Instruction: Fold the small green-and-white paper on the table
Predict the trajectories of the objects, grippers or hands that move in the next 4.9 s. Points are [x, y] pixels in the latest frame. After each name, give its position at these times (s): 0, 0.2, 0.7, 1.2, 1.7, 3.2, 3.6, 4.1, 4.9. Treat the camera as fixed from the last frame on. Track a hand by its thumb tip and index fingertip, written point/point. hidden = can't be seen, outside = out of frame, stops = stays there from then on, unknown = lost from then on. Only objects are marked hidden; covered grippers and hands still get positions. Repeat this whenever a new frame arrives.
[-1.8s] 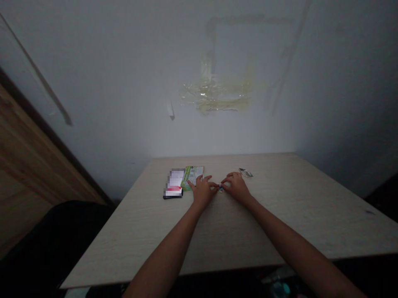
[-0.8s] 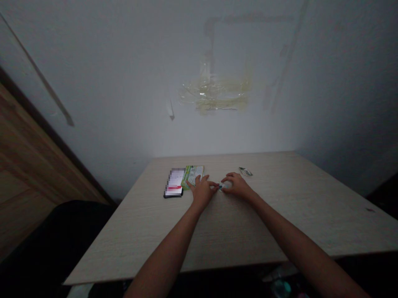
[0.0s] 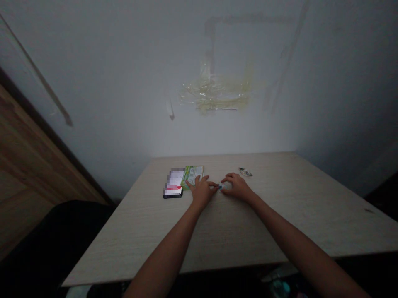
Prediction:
right hand: [223, 190]/[222, 183] [223, 191]/[222, 182] [225, 186]/[223, 185] [224, 183]/[222, 181] [224, 182]/[222, 180] [223, 189]/[223, 183] [224, 191]/[223, 183] [226, 187]/[224, 186] [225, 184]/[224, 182]

